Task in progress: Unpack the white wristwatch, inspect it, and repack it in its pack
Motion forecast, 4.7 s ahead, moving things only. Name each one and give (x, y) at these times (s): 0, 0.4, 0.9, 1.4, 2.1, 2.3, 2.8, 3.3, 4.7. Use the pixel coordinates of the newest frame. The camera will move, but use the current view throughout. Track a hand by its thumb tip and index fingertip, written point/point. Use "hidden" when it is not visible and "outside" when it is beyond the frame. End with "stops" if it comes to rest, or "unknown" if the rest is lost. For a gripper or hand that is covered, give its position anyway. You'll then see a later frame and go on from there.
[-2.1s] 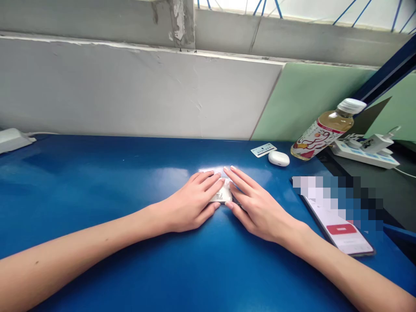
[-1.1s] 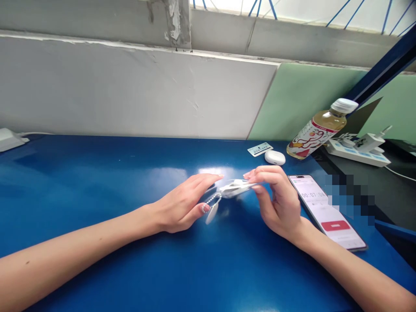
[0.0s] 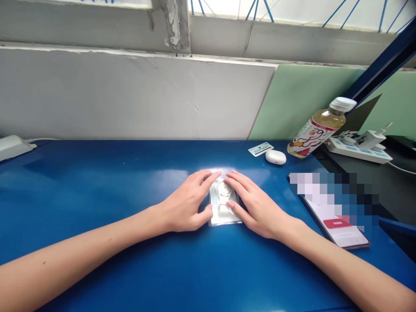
clear plastic pouch with label and round tag: (224, 201) (220, 198) (221, 199) (221, 199) (221, 199) (222, 199) (218, 190) (220, 193) (223, 194)
left hand: (210, 205)/(224, 175) (213, 205)/(221, 180) (215, 220)/(219, 178) (215, 219)/(221, 180) (216, 221)/(220, 180) (216, 222)/(220, 181) (209, 191)/(214, 174) (209, 190)/(214, 177) (207, 214)/(215, 182)
right hand: (229, 204)/(223, 181) (221, 194)/(218, 178) (230, 223)/(223, 177) (235, 225)/(229, 176) (231, 224)/(230, 176) (233, 228)/(229, 177) (239, 200)/(233, 181) (240, 209)/(234, 176) (245, 216)/(238, 173)

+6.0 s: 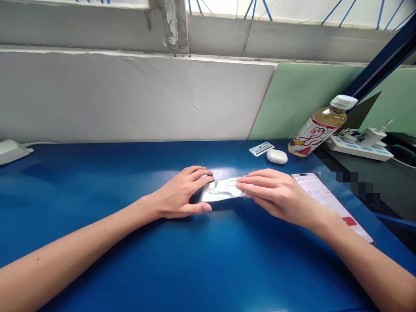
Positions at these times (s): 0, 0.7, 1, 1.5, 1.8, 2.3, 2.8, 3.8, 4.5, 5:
white wristwatch: (228, 187) hidden hidden hidden hidden hidden hidden hidden (236, 190) (237, 190)
clear plastic pouch with label and round tag: (224, 189) (223, 192) (223, 197) (223, 198) (222, 197) (223, 197) (223, 196) (220, 191) stops
left hand: (212, 210)/(218, 182) (210, 209)/(215, 177) (212, 216)/(214, 185) (212, 218)/(212, 187) (212, 217)/(212, 188) (212, 216)/(211, 187) (210, 213)/(211, 186) (209, 206)/(207, 185) (211, 213)/(216, 181) (211, 207)/(217, 185)
right hand: (250, 194)/(237, 190) (245, 189)/(239, 175) (242, 213)/(236, 178) (242, 212)/(236, 179) (241, 211)/(235, 178) (238, 203)/(230, 185) (244, 198)/(230, 187) (250, 189)/(239, 189) (241, 197)/(233, 178) (238, 201)/(232, 189)

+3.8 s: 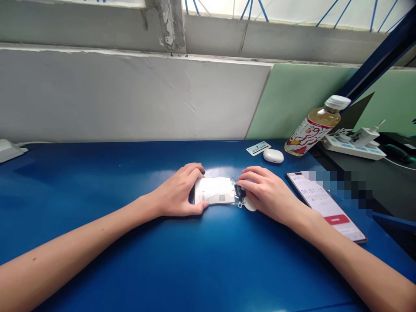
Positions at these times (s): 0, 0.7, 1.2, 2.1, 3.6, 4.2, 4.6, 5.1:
white wristwatch: hidden (233, 189) (234, 189) (234, 190) (239, 188) (243, 189) (239, 186) (254, 155)
left hand: (206, 205)/(204, 184) (208, 212)/(213, 181) (208, 206)/(214, 184) (208, 209)/(213, 184) (208, 206)/(213, 181) stops
right hand: (247, 188)/(236, 188) (238, 196)/(230, 177) (235, 200)/(229, 189) (239, 195)/(233, 191) (245, 195)/(246, 185) (245, 196)/(239, 187) (242, 193)/(236, 188) (267, 162)/(259, 151)

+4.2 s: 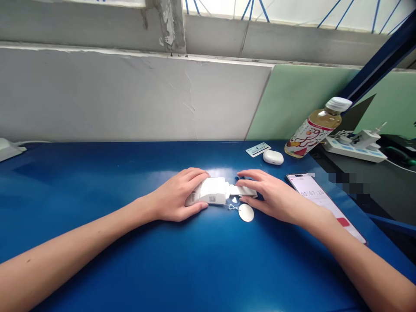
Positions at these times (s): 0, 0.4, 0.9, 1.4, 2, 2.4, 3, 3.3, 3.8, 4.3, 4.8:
white wristwatch: (242, 191) (238, 187) (253, 157) (231, 182) (230, 165) (207, 161) (206, 164) (207, 162) stops
left hand: (206, 204)/(211, 181) (207, 204)/(211, 180) (205, 204)/(210, 180) (214, 203)/(224, 184) (214, 191)/(218, 206) (218, 177)/(230, 195) (221, 183)/(232, 197) (220, 180)/(231, 195) (216, 182)/(229, 198) (216, 181)/(228, 197) (213, 184)/(228, 197)
right hand: (244, 198)/(238, 189) (241, 194)/(235, 189) (266, 164)/(258, 152) (242, 190)/(232, 176) (213, 174)/(217, 183) (210, 142)/(190, 148) (209, 148)/(189, 150) (212, 148)/(192, 149) (213, 148)/(193, 149) (215, 145)/(193, 148) (215, 143)/(193, 152)

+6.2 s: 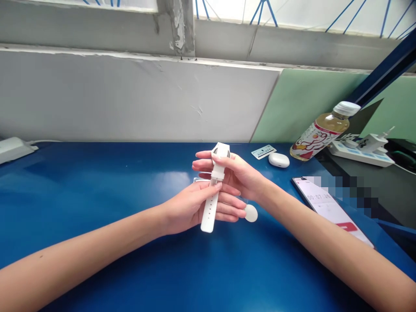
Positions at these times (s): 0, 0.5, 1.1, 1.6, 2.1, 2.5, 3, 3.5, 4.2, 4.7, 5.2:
white wristwatch: (219, 165) (223, 163) (222, 166) (224, 160) (230, 161) (225, 160) (219, 166) (219, 167) (218, 168) (218, 168) (223, 166)
left hand: (226, 182)/(240, 195) (232, 193)/(242, 197) (234, 196)/(238, 199) (225, 181)/(241, 194) (218, 178)/(231, 173) (221, 177)/(225, 169) (226, 183)/(228, 191) (228, 183)/(237, 198) (227, 183)/(239, 200) (226, 180)/(236, 198) (223, 177)/(235, 191)
right hand: (212, 156)/(200, 154) (217, 154)/(205, 147) (217, 151)/(201, 152) (227, 145)/(206, 148) (234, 134)/(226, 142) (231, 135)/(221, 148) (218, 143)/(204, 156) (232, 132)/(200, 148) (228, 132)/(200, 150) (230, 133)/(200, 149) (227, 140)/(206, 144)

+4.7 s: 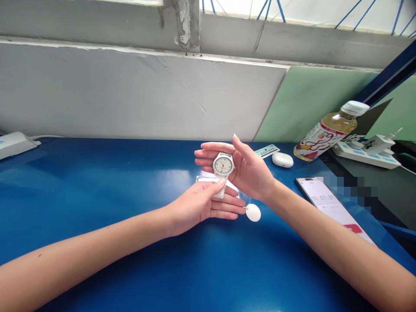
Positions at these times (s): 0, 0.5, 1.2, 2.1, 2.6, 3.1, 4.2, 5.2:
white wristwatch: (223, 166) (228, 164) (244, 208) (248, 201) (247, 183) (250, 188) (241, 192) hidden
left hand: (230, 179)/(240, 197) (228, 175)/(239, 190) (223, 196)/(233, 181) (227, 201)/(232, 181) (231, 203)/(228, 183) (228, 200)/(229, 181) (230, 206)/(233, 186) (230, 209)/(230, 185)
right hand: (236, 131)/(205, 146) (234, 137)/(211, 142) (245, 215)/(236, 199) (251, 207)/(242, 193) (260, 192)/(252, 183) (264, 196)/(250, 184) (249, 201)/(239, 195) (246, 225)/(234, 185)

